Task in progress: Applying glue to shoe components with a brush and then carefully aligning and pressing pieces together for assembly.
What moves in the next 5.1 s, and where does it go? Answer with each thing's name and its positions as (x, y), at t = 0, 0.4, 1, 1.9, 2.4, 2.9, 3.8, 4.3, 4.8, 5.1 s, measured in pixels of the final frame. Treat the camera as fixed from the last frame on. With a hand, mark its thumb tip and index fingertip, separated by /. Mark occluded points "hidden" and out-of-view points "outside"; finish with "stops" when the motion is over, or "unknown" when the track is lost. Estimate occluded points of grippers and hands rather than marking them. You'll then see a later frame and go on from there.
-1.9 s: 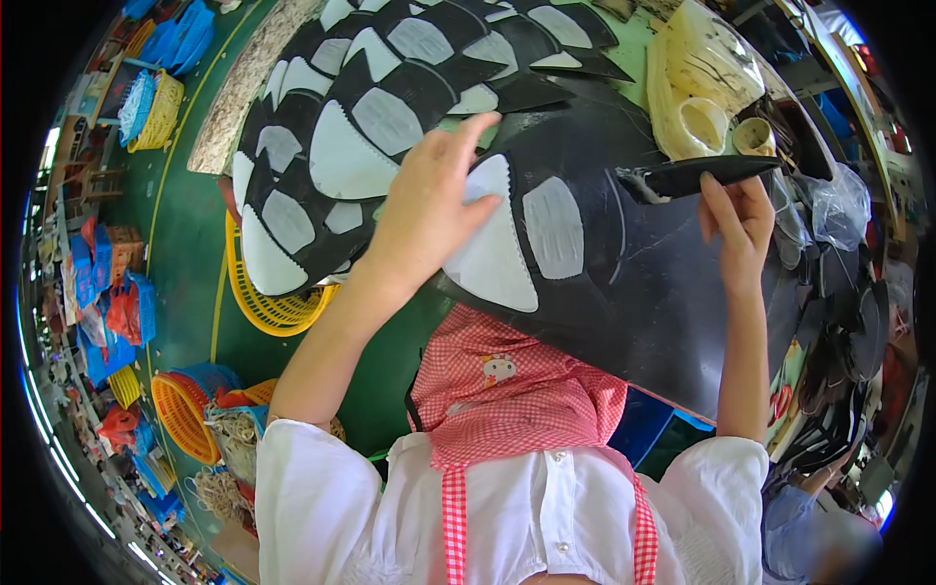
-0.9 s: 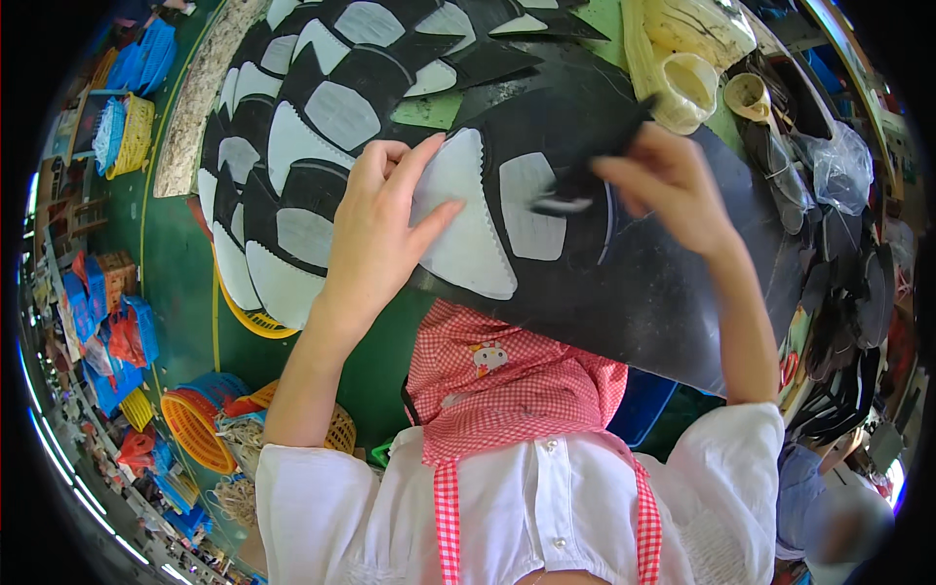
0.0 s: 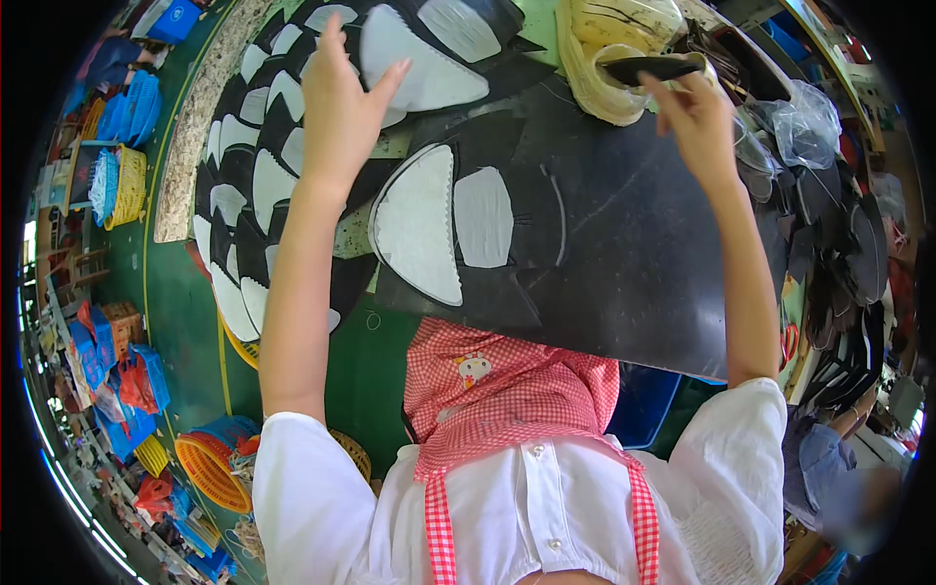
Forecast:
black glue brush: (651, 67) (547, 138) (673, 133) (576, 229) (549, 217) (691, 102) (659, 165) (590, 329) (582, 338) (702, 110)
black shoe upper with white patches: (453, 32) (479, 36) stops
black shoe upper with white patches: (477, 219) (492, 218) (492, 228) (417, 109) stops
black shoe upper with white patches: hidden hidden hidden (487, 219) (507, 242) (444, 254) (352, 186) stops
left hand: (402, 65)/(353, 28) (431, 216)/(417, 160) (423, 203)/(401, 165) (414, 215)/(387, 167) (428, 233)/(417, 180) (341, 263)/(335, 199) (478, 345)/(515, 327) (467, 336)/(495, 332) (462, 330)/(492, 325) (478, 337)/(510, 326)
right hand: (675, 78)/(684, 82) (529, 177)/(552, 166) (679, 135)/(682, 141) (586, 232)/(582, 219) (560, 243)/(552, 225) (704, 104)/(699, 104) (674, 158)/(667, 159) (602, 315)/(598, 303) (613, 352)/(596, 338) (684, 119)/(697, 119)

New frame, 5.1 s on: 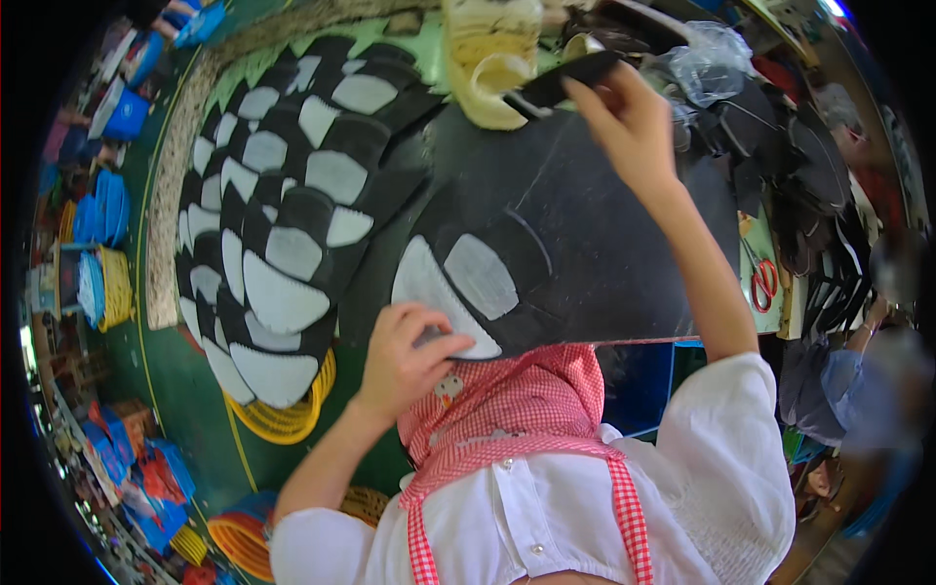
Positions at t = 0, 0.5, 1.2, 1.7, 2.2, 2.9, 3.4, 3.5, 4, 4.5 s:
black glue brush: (563, 82) (524, 64) (524, 64) (524, 64) (524, 64) (524, 64) (524, 64) (524, 64) (524, 64) hidden
black shoe upper with white patches: (477, 278) (473, 257) stops
yellowish plastic glue container: (493, 58) (493, 58) (493, 58) (493, 58) (493, 58) (493, 58) (488, 48) (498, 55) (473, 55) (480, 46)
cream funnel-shaped lid: (580, 58) (580, 58) (581, 70) (587, 70) (588, 80) (635, 67) (592, 6) (571, 1) (511, 32) (479, 40)
tan tape scrap: hidden hidden (595, 54) (630, 53) (622, 298) stops
bundle of dark lining pieces: (642, 109) (652, 111) (714, 157) stops
thin white tie band: hidden (641, 108) (696, 160) (696, 160) hidden hidden hidden hidden hidden hidden
left hand: (440, 361)/(463, 343) (505, 330)/(513, 304) (458, 46)/(473, 43) (565, 21)/(583, 24) (556, 83)/(560, 52) (536, 59)/(521, 42) (513, 39)/(490, 26) (505, 50)/(488, 25) (471, 43)/outside (469, 39)/outside
right hand: (557, 98)/(572, 93) (650, 117)/(662, 89) (587, 76)/(593, 67) (569, 83)/(582, 70) (653, 245)/(628, 235) (679, 49)/(652, 58) outside outside outside/(523, 17) (463, 61)/(498, 44)

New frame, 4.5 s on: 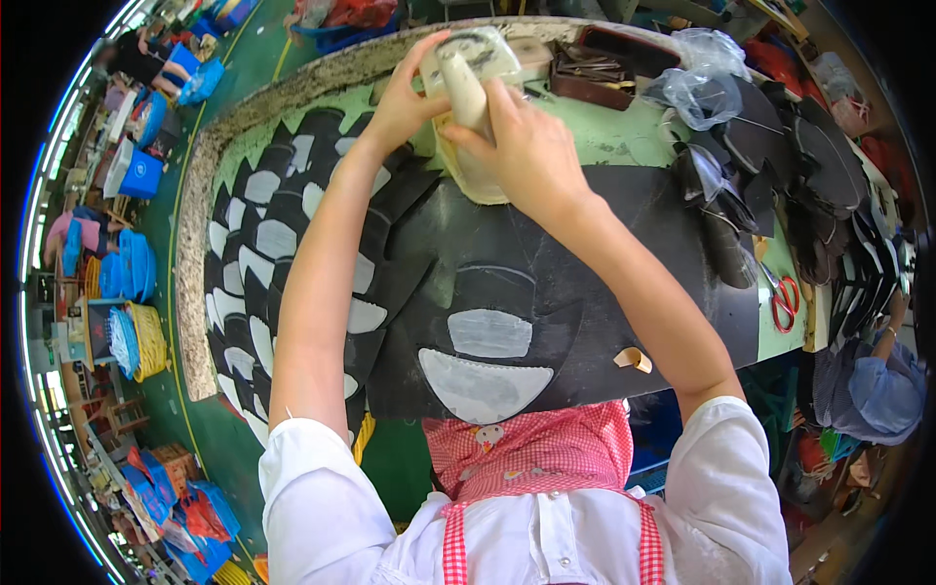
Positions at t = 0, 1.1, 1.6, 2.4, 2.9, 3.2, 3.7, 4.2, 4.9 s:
yellowish plastic glue container: (471, 114) (450, 59) stops
cream funnel-shaped lid: (469, 105) (392, 24) stops
bundle of dark lining pieces: (717, 205) (685, 212) (639, 310) (667, 299) (663, 312) (674, 362) (673, 300) (647, 286) (703, 244)
thin white tie band: hidden (677, 204) (633, 294) (738, 347) hidden hidden hidden hidden hidden
left hand: (462, 99)/(449, 37) (590, 219)/(583, 189) (641, 351)/(638, 297) (626, 286)/(644, 317) (650, 301)/(636, 295) (623, 377)/(632, 344) (628, 307)/(637, 340) (598, 252)/(648, 257) (536, 227)/(544, 177)
right hand: (456, 134)/(489, 107) (679, 230)/(697, 197) (662, 325)/(673, 308) (759, 363)/(756, 375) (716, 397)/(707, 406) (782, 262)/(777, 278) (696, 301)/(671, 269) (674, 317)/(682, 265) (740, 307)/(754, 269)

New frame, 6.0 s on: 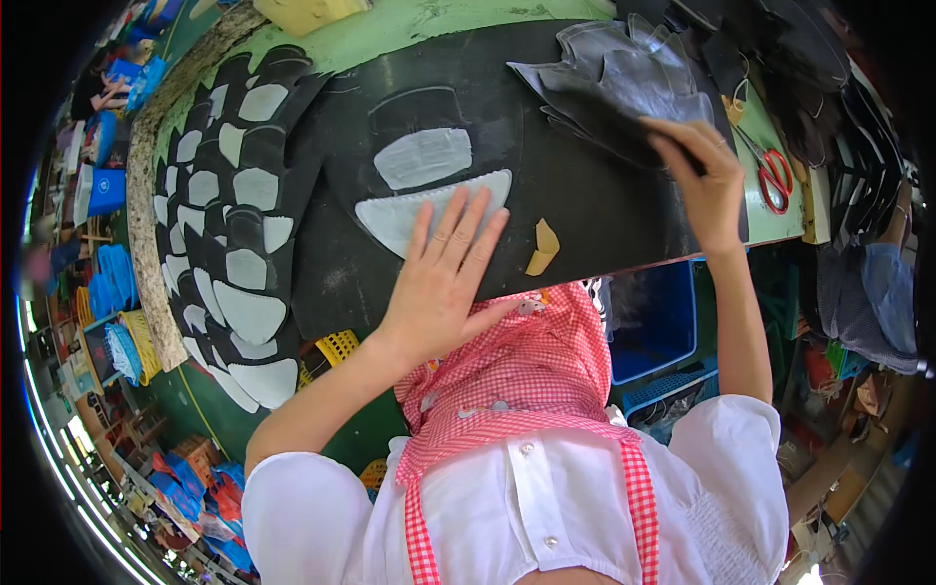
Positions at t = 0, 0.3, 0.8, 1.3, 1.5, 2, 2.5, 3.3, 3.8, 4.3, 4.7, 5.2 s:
bundle of dark lining pieces: (622, 88) (620, 107) stops
dark fabric lining piece: hidden (640, 123) (552, 198) (569, 212) (564, 217) (555, 221) (531, 216) (530, 221) (532, 239) (491, 233) (520, 212) (499, 221)
clear backing film: hidden hidden hidden hidden hidden hidden hidden hidden hidden hidden (535, 200) (514, 244)
left hand: (504, 301)/(495, 209) (563, 359)/(593, 313) (544, 249)/(542, 279) (542, 283)/(539, 283) (543, 288)/(532, 289) (524, 291)/(515, 318) (504, 270)/(514, 301) (499, 263)/(505, 293) (513, 286)/(499, 293) (474, 259)/(463, 269) (471, 258)/(469, 266) (474, 218)/(497, 221)
right hand: (657, 147)/(655, 121) (633, 190)/(634, 170) (576, 250)/(561, 236) (571, 283)/(560, 260) (566, 284)/(562, 264) (559, 281)/(557, 280) (532, 273)/(532, 268) (541, 272)/(538, 266) (537, 279)/(541, 267) (559, 166)/(571, 187) (563, 149)/(581, 162) (589, 170)/(565, 157)

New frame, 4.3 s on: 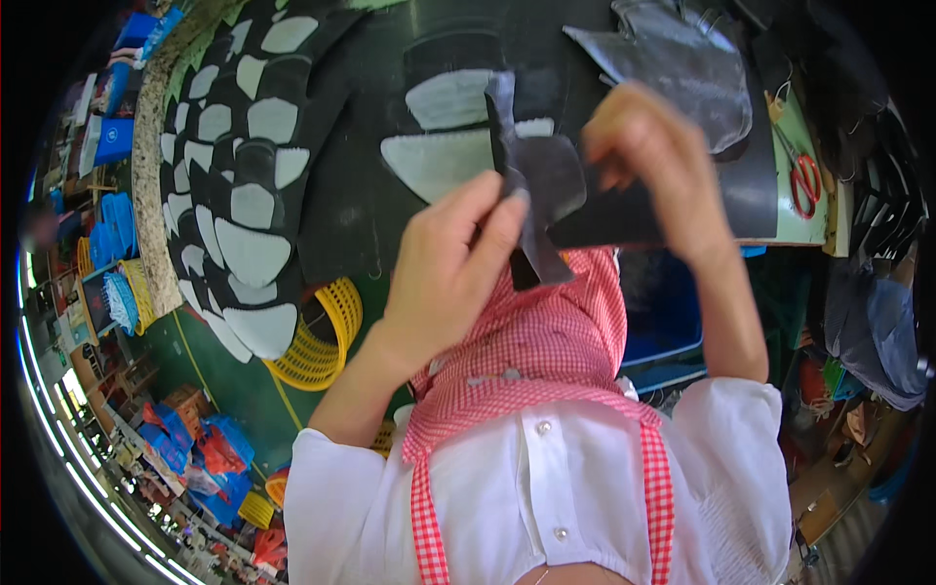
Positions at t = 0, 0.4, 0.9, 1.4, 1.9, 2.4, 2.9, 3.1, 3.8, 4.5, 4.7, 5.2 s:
dark fabric lining piece: (532, 183) (569, 165) (552, 167) (534, 197) (515, 189) (500, 190) (574, 193) (565, 182) (563, 178) (572, 228) (554, 275) (455, 148)
clear backing film: hidden (613, 141) (612, 172) (564, 162) (532, 145) (555, 199) (633, 149) (606, 114) (715, 194) (648, 345) hidden hidden
left hand: (512, 208)/(496, 219) (512, 206)/(506, 216) (527, 158)/(545, 169) (481, 168)/(498, 190) (445, 122)/(493, 143) (400, 94)/(435, 114) (522, 159)/(493, 199) (539, 163)/(521, 193) (443, 81)/(483, 88) (479, 301)/(506, 285) (433, 199)/(489, 239) (375, 124)/(369, 125)
right hand: (615, 123)/(621, 148) (619, 108)/(635, 125) (653, 129)/(634, 110) (617, 150)/(634, 143) (586, 220)/(597, 201) (616, 269)/(636, 207) (634, 98)/(619, 116) (592, 119)/(602, 111) (762, 163)/(746, 157) (647, 163)/(569, 182) (674, 189)/(570, 206) (515, 97)/(543, 89)

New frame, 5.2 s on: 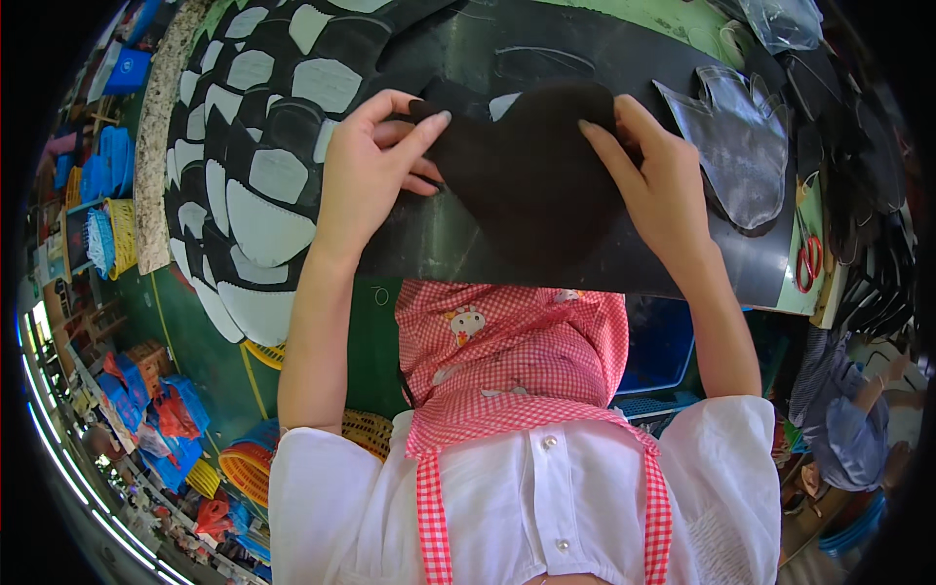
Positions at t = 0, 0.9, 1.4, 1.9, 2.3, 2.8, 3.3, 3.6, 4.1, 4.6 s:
black shoe upper with white patches: (278, 175) (278, 175) (278, 175) (278, 175) (278, 175) (268, 175) (512, 162) (525, 160) stops
black shoe upper with white patches: (506, 102) (506, 102) (506, 102) (506, 102) (542, 121) (599, 29) hidden hidden hidden hidden
dark fabric lining piece: (524, 168) (545, 166) (545, 169) (548, 160) (534, 144) (612, 32) stops
dark fabric lining piece: hidden hidden hidden hidden hidden (740, 138) (726, 151) (729, 158) (661, 190) (658, 200)
left hand: (446, 120)/(434, 119) (601, 243)/(597, 133) (539, 206)/(572, 132) (553, 198)/(562, 100) (500, 166)/(508, 81) (248, 248)/(262, 197) (563, 272)/(604, 219) (615, 257)/(605, 255) (637, 244)/(617, 250) (621, 255)/(604, 272)
right hand: (593, 135)/(618, 134) (630, 128)/(634, 101) (597, 205)/(601, 143) (589, 117)/(582, 82) (627, 130)/(638, 93) (762, 201)/(764, 175) (703, 207)/(708, 181) (691, 207)/(695, 192) (663, 252)/(650, 233) (660, 250)/(656, 242)

